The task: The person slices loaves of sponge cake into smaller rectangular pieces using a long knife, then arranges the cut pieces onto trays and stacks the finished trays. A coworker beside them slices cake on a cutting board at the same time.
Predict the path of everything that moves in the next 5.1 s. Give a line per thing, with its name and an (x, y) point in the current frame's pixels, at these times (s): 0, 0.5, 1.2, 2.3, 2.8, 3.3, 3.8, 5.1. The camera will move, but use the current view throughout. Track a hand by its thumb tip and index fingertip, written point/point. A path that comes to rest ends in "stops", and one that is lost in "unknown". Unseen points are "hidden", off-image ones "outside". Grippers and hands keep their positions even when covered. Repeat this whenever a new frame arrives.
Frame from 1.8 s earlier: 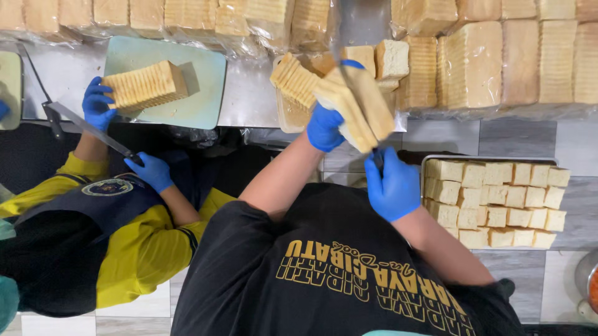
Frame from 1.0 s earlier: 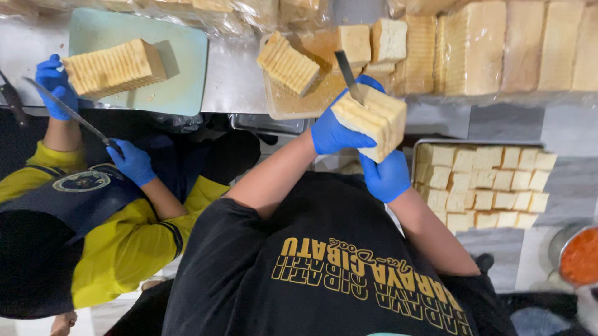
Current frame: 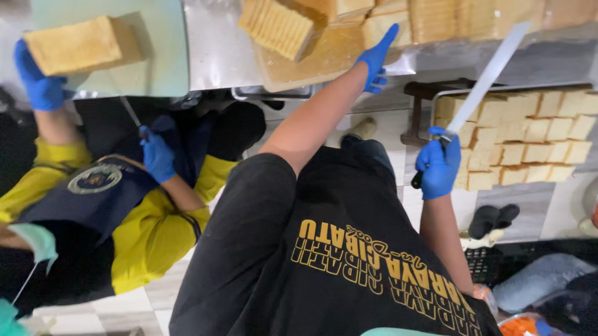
long black-handled knife: (470, 103) (456, 78) (462, 11) (387, 34) (399, 25) (391, 99) (406, 75) (431, 91)
thick sponge cake slice: (388, 30) (406, 37) stops
thick sponge cake slice: (292, 35) (297, 29) (376, 57) (378, 32) (391, 50) (371, 85) (388, 118) (394, 19)
left hand: (397, 30)/(388, 58) (306, 55)/(301, 15) (337, 46)/(358, 28) (339, 7)/outside (353, 29)/outside (367, 73)/(375, 18) (402, 126)/(411, 53) (378, 9)/(378, 21)
right hand: (434, 141)/(433, 130) (418, 123)/(417, 112) (377, 104)/(411, 59) (390, 114)/(397, 110) (392, 105)/(399, 101) (385, 124)/(389, 119) (391, 118)/(391, 97) (412, 139)/(410, 133)

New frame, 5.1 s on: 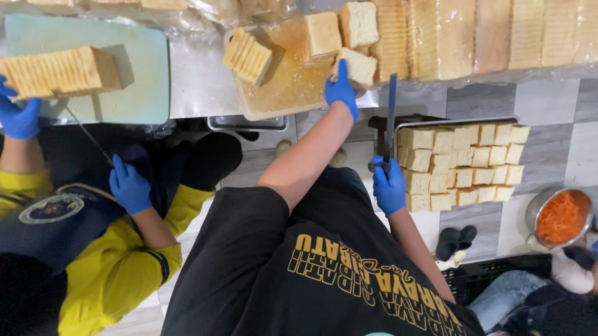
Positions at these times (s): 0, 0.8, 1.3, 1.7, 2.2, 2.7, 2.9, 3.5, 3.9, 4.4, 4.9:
long black-handled knife: (391, 126) (383, 111) (388, 69) (400, 62) (352, 67) (344, 92) (334, 82) (359, 125) (359, 154) (347, 93) (388, 90)
thick sponge cake slice: (356, 68) (356, 81) stops
thick sponge cake slice: (253, 62) (255, 58) (295, 89) (353, 120) (319, 89) (334, 115) (328, 120) (322, 176) (318, 155) (338, 155) (325, 102)
left hand: (342, 57)/(342, 66) (268, 65)/(265, 48) (275, 70)/(297, 56) (299, 80)/(331, 62) (292, 66)/(326, 47) (319, 94)/(335, 61) (308, 94)/(333, 59) (347, 158)/(342, 98) (346, 141)/(349, 98) (365, 151)/(367, 102) (323, 98)/(319, 72)
right hand: (378, 168)/(376, 162) (369, 154)/(367, 146) (366, 141)/(365, 124) (359, 103)/(374, 83) (360, 143)/(366, 139) (351, 150)/(356, 141) (347, 152)/(353, 145) (356, 161)/(359, 156) (352, 162)/(356, 150) (354, 157)/(353, 142) (370, 151)/(369, 146)

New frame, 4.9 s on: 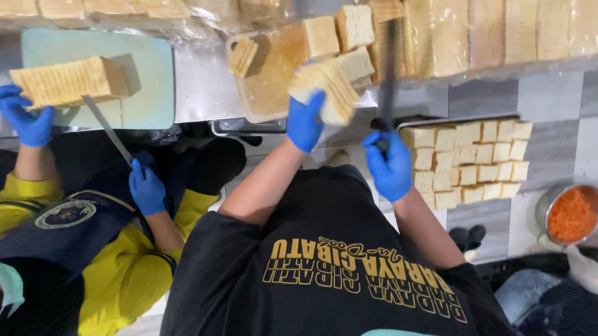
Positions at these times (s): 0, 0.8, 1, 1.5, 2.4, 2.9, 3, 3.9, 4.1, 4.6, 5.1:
long black-handled knife: (389, 84) (452, 97) (453, 93) (381, 75) (398, 38) (332, 69) (331, 68) (321, 73) (304, 73) (291, 97) (288, 62)
thick sponge cake slice: (324, 91) (358, 53) (361, 59) stops
crusty sponge cake end slice: (243, 57) (243, 57) (243, 57) (285, 62) (334, 83) (323, 73) (323, 73) (328, 116) (311, 103) (266, 108) (252, 148)
left hand: (325, 95)/(320, 70) (361, 61)/(336, 64) (314, 41)/(291, 39) (269, 65)/(284, 55) (303, 69)/(347, 58) (285, 60)/(330, 36) (288, 60)/(332, 40) (328, 141)/(335, 73) (318, 125)/(313, 67) (267, 112)/(251, 86) (230, 137)/(246, 128)
right hand: (373, 145)/(372, 140) (410, 145)/(406, 139) (412, 142)/(408, 136) (374, 137)/(368, 134) (367, 85)/(372, 85) (346, 149)/(356, 146) (348, 149)/(356, 147) (339, 145)/(341, 137) (335, 142)/(337, 132) (313, 148)/(314, 149) (266, 74)/(285, 64)

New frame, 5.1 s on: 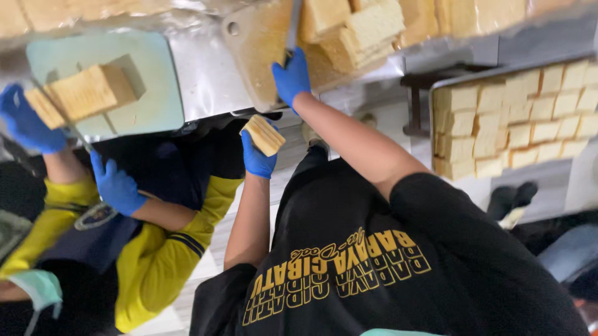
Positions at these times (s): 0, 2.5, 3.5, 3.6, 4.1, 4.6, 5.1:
long black-handled knife: (293, 33) (300, 71) stops
thick sponge cake slice: (376, 26) (376, 26) (376, 26) (376, 26) (376, 26) (370, 33) (366, 39)
crusty sponge cake end slice: (264, 135) (435, 124) (494, 131) (493, 130) (481, 132) hidden hidden
left hand: (241, 127)/(257, 113) (450, 108)/(436, 103) (515, 137)/(502, 125) (514, 135)/(502, 125) (499, 143)/(490, 127) (489, 140)/(485, 131) (338, 41)/(314, 36)
right hand: (268, 55)/(288, 38) (560, 116)/(595, 114) (525, 147)/(556, 135) (529, 144)/(562, 133) (534, 145)/(559, 132) (553, 133)/(579, 130) (451, 99)/(453, 78)

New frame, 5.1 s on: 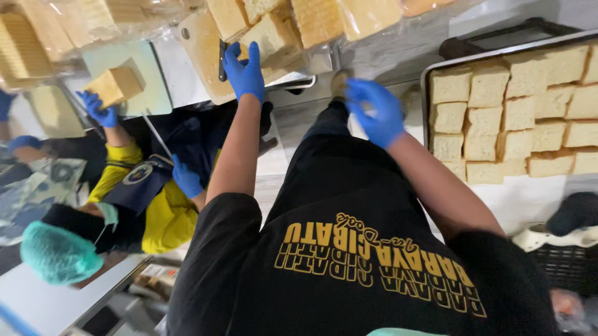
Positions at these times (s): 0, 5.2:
pale stacked sponge cake slices: (262, 7) outside
golden sponge cake slice: (228, 16) (225, 2)
left hand: (255, 40)/(235, 37) (250, 16)/outside
right hand: (349, 100)/(348, 79) outside

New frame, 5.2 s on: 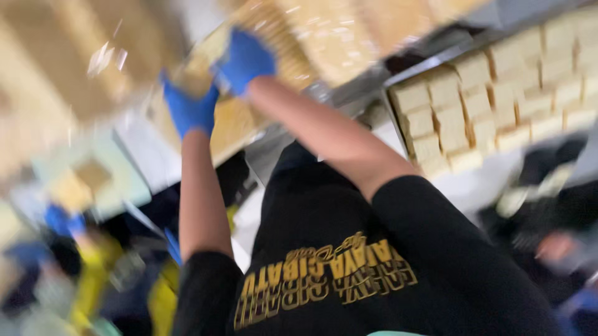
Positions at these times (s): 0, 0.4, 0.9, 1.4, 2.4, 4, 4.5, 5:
pale stacked sponge cake slices: (220, 47) (190, 55) (437, 146) (487, 159) (487, 156) hidden hidden hidden
golden sponge cake slice: (192, 77) (160, 75) (141, 99) (270, 162) (386, 142) hidden hidden hidden
ridged sponge cake piece: hidden hidden (198, 67) hidden hidden hidden hidden (259, 51)
left hand: (217, 84)/(163, 70) (190, 80)/(148, 56) (148, 93)/(148, 74) (268, 162)/(271, 145) (391, 145)/(387, 126) (373, 156)/(367, 144) unknown
right hand: (208, 61)/(222, 43) (193, 55)/(205, 21) (446, 157)/(458, 137) (486, 155)/(498, 140) (514, 152)/(515, 152) (532, 105)/(546, 88) (413, 127)/(409, 124) (286, 109)/(283, 99)

